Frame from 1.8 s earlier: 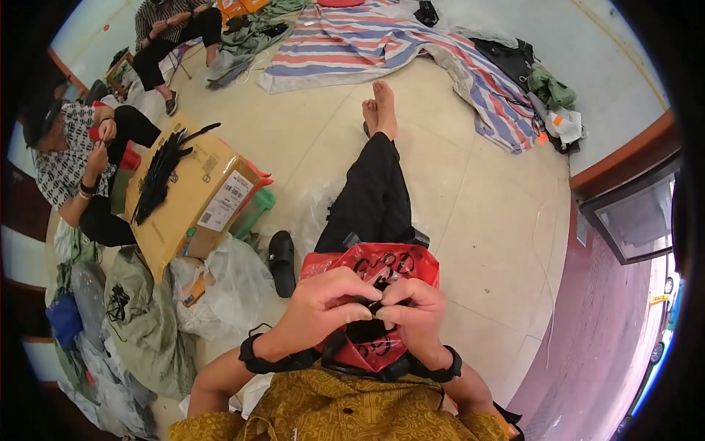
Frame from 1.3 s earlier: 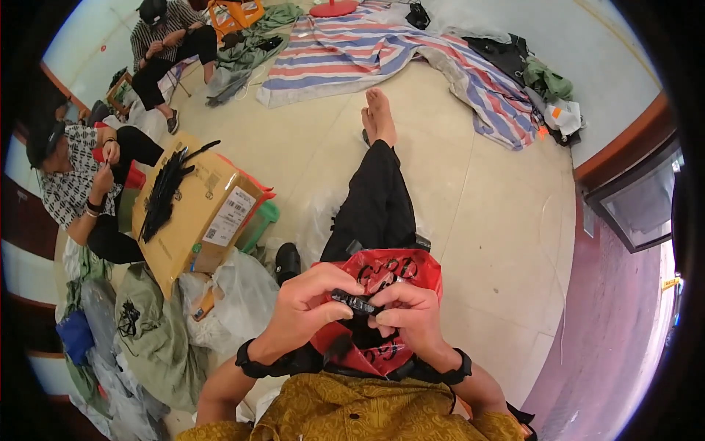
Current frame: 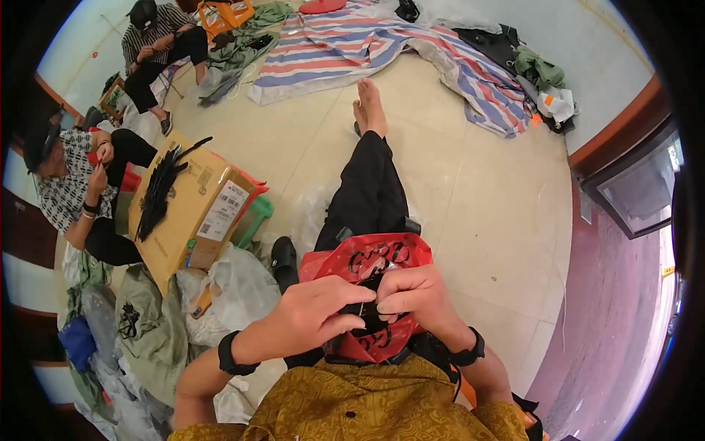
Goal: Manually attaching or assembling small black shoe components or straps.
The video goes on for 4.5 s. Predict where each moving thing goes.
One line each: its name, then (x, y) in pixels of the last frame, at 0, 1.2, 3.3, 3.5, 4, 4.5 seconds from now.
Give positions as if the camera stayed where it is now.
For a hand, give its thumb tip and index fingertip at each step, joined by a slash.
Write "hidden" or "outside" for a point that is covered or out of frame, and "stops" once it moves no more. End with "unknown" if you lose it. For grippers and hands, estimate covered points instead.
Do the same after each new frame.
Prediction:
black shoe strap with metal buckle: (369, 310) (385, 298) hidden (383, 362) (376, 359) (388, 322)
left hand: (361, 324)/(365, 298) (375, 323)/(376, 305) (363, 356)/(366, 348) (374, 372)/(371, 356) (372, 367)/(377, 351) (366, 324)/(385, 308)
right hand: (378, 305)/(381, 309) (384, 312)/(395, 309) (383, 372)/(403, 351) (384, 376)/(406, 351) (390, 375)/(404, 352) (394, 337)/(404, 322)

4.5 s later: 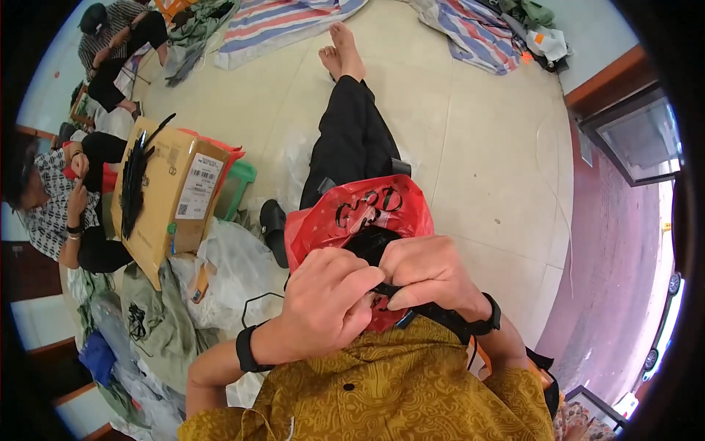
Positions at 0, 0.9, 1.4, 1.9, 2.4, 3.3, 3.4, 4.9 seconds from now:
black shoe strap with metal buckle: (383, 290) (394, 283) (389, 283) (390, 281) (393, 281) (395, 304) stops
left hand: (359, 295)/(377, 275) (381, 290)/(389, 267) (377, 289)/(380, 268) (370, 285)/(376, 269) (380, 291)/(385, 268) (381, 311)/(390, 297) (382, 312)/(390, 298) (382, 306)/(390, 292)
right hand: (392, 308)/(403, 288) (413, 304)/(417, 285) (403, 304)/(411, 286) (405, 303)/(410, 284) (409, 302)/(414, 284) (405, 316)/(418, 301) (406, 316)/(417, 302) (400, 321)/(413, 306)

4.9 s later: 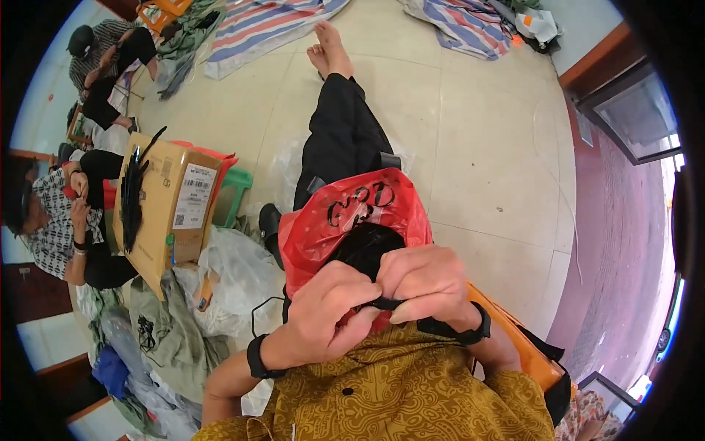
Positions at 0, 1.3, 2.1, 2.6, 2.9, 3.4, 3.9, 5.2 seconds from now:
black shoe strap with metal buckle: (383, 303) (382, 284) (385, 286) (381, 281) (379, 290) (381, 281) (382, 279) (395, 281)
left hand: (373, 306)/(378, 291) (369, 290)/(372, 276) (373, 289)/(375, 279) (366, 290)/(364, 272) (369, 299)/(365, 281) (372, 287)/(367, 275) (375, 285)/(370, 275) (379, 291)/(388, 271)
right hand: (392, 321)/(406, 304) (399, 306)/(406, 290) (397, 304)/(412, 289) (394, 306)/(418, 304) (394, 312)/(417, 302) (396, 305)/(411, 289) (406, 293)/(404, 286) (405, 296)/(413, 291)

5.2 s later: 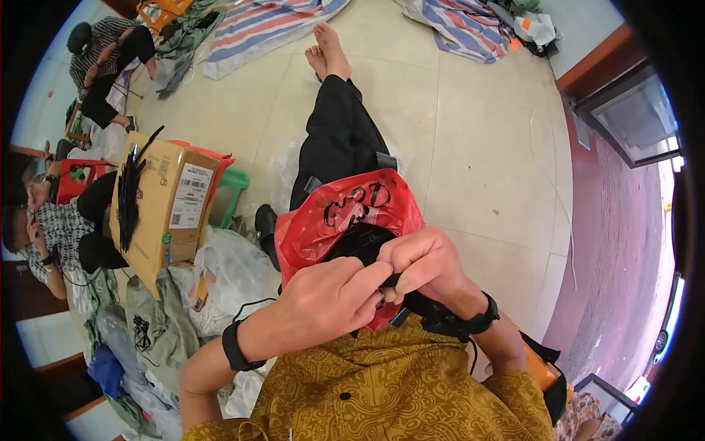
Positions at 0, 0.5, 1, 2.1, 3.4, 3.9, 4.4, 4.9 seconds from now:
black shoe strap with metal buckle: (389, 281) (381, 309) (381, 323) (392, 282) stops
left hand: (372, 292)/(381, 271) (371, 314)/(379, 296) (380, 328)/(384, 311) (365, 282)/(383, 265) (378, 282)/(380, 270) (376, 283)/(380, 267) (378, 281)/(378, 261) (376, 282)/(379, 260)
right hand: (398, 296)/(406, 292) (389, 317)/(406, 303) (396, 338)/(410, 315) (406, 297)/(402, 292) (413, 296)/(409, 287) stops

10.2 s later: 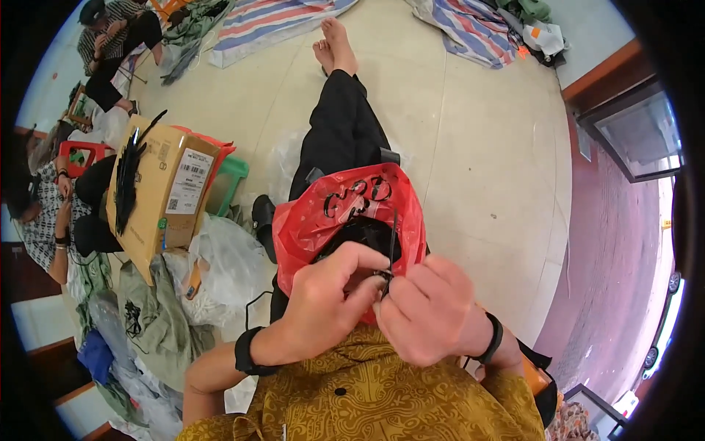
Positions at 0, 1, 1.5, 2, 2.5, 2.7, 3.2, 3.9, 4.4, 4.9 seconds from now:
black shoe strap with metal buckle: (387, 276) (354, 297) (351, 272) (355, 246) (385, 223) (374, 231) (420, 228) (426, 255) (437, 242) (451, 214)
left hand: (374, 280)/(376, 261) (349, 287)/(357, 269) (343, 281)/(351, 257) (345, 265)/(349, 230) (363, 244)/(370, 213) (374, 239)/(374, 216) (407, 234)/(405, 218) (413, 265)/(435, 236) (438, 258)/(448, 232) (453, 232)/(461, 200)
right hand: (408, 319)/(408, 308) (366, 299)/(372, 286) (359, 289)/(361, 274) (360, 256)/(365, 237) (381, 231)/(377, 222) (386, 229)/(391, 228) (428, 235)/(447, 238) (445, 267)/(459, 252) (460, 259)/(464, 256) (472, 237)/(463, 238)

